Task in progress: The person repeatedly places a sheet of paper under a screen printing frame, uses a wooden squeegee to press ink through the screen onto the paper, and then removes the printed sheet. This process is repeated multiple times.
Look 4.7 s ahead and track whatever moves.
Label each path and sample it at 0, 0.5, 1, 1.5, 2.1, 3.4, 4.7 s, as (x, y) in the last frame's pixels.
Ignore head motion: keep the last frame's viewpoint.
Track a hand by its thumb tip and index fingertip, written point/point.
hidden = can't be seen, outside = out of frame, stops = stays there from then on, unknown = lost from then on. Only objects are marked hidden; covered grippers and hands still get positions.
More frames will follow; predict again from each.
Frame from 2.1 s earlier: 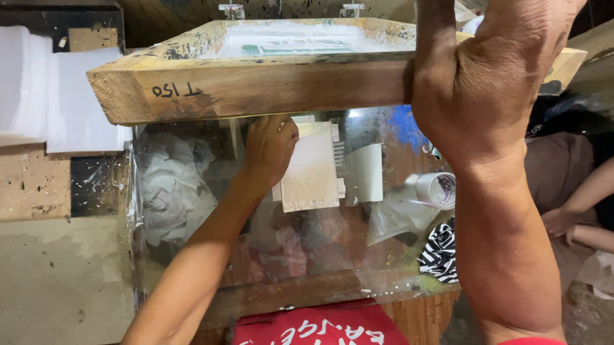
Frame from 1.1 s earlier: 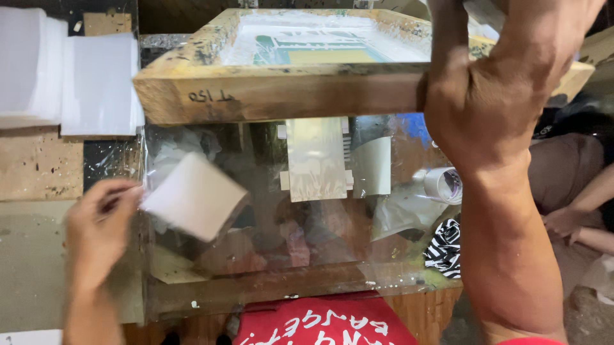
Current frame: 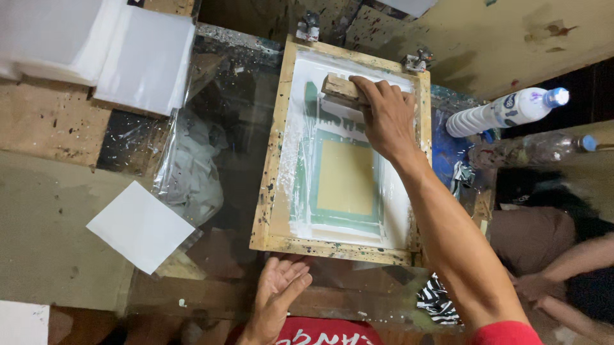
wooden screen printing frame: (347, 153) (345, 149) (344, 147) (345, 147) (343, 148) (344, 150) (363, 119)
wooden squeegee: (357, 94) (342, 186) (335, 212) (335, 160) (334, 205) (335, 204) (482, 113)
left hand: (305, 279)/(286, 269) (305, 271)/(286, 269) (304, 249)/(296, 250) (304, 249)/(296, 253) (304, 252)/(299, 251) (306, 252)/(300, 254) (316, 228)/(324, 219)
right hand: (366, 102)/(353, 81) (352, 194)/(338, 170) (341, 223)/(330, 199) (340, 173)/(333, 145) (341, 220)/(328, 191) (339, 218)/(331, 188) (483, 142)/(509, 141)

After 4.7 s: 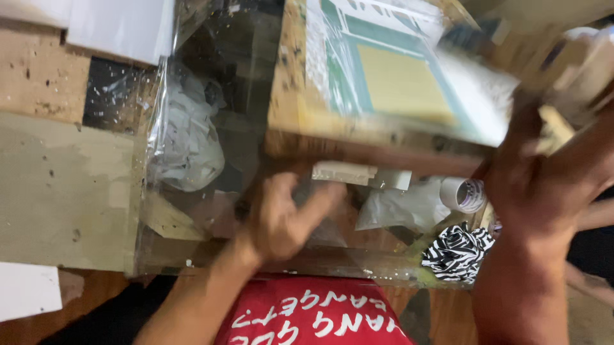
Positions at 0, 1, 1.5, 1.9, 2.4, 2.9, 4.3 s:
wooden screen printing frame: (384, 67) outside (437, 16) (420, 49) (397, 93) (361, 107) (353, 111)
wooden squeegee: (537, 53) hidden hidden hidden (440, 162) (359, 204) (345, 158)
small white sheet: (343, 171) (346, 139) (355, 149) (197, 148) (120, 169) stops
left hand: (325, 194)/(334, 184) (338, 96)/(340, 87) (345, 111)/(345, 112) (135, 112)/(131, 106) (287, 243)/(260, 203) (312, 243)/(292, 220) (307, 213)/(299, 214)
right hand: (533, 91)/(568, 89) outside outside unknown

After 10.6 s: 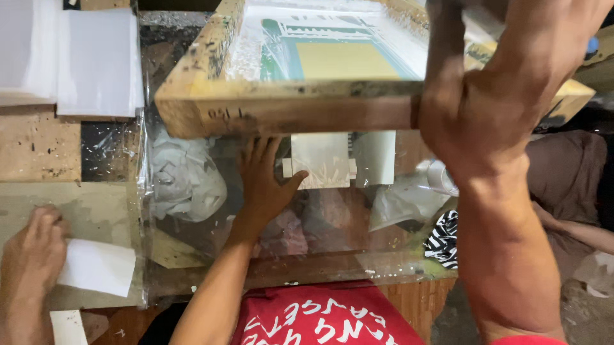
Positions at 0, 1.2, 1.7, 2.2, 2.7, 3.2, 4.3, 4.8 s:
wooden screen printing frame: hidden (324, 120) (317, 120) (321, 120) (320, 114) (317, 117) (321, 118) (297, 109)
wooden squeegee: hidden (311, 60) (319, 193) (316, 178) (307, 140) (310, 115) (302, 93) (347, 147)
left hand: (306, 173)/(282, 140) (301, 257)/(280, 248) (296, 248)/(276, 248) (293, 226)/(288, 230) (293, 225)/(288, 229) (290, 227)/(285, 230) (293, 229)/(289, 229) (305, 245)/(277, 234)

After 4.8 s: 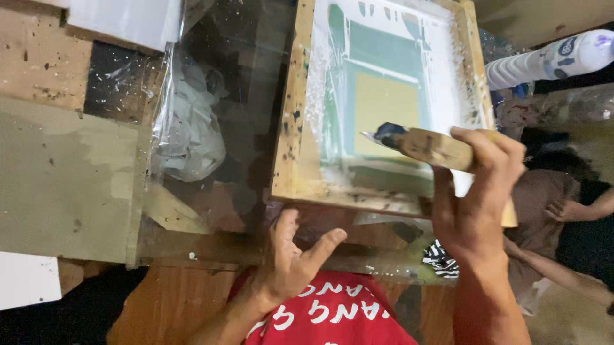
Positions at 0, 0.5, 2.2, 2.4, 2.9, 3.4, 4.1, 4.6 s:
wooden screen printing frame: (386, 94) (425, 6) hidden (484, 87) (376, 102) (368, 106) stops
wooden squeegee: (432, 149) hidden hidden (559, 113) (390, 192) (400, 28) (365, 131) (353, 168)
small white sheet: hidden (354, 132) (132, 147) (117, 158) stops
left hand: (337, 236)/(304, 218) (331, 84)/(338, 67) (48, 122)/(42, 119) (104, 179)/(64, 152) (324, 243)/(308, 221) (317, 232)/(297, 230) (318, 230)/(298, 226) (312, 207)/(303, 209)
right hand: (441, 159)/(459, 131) outside/(613, 46) unknown

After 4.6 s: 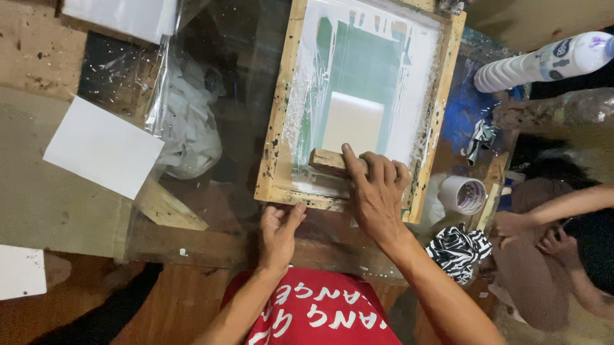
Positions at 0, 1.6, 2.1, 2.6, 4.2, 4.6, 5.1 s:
wooden screen printing frame: (361, 101) (431, 39) (438, 15) outside (478, 31) (418, 76) (366, 99)
wooden squeegee: (345, 164) outside hidden hidden hidden (478, 151) (359, 190)
small white sheet: (355, 139) (355, 139) (355, 139) (355, 126) (217, 135) (123, 153) (123, 153)
left hand: (303, 204)/(295, 205) (344, 132)/(337, 121) (336, 82)/(337, 73) (341, 81)/(346, 75) (154, 100)/(158, 97) (217, 199)/(207, 168) (312, 233)/(297, 222)
right hand: (354, 183)/(348, 149) outside unknown

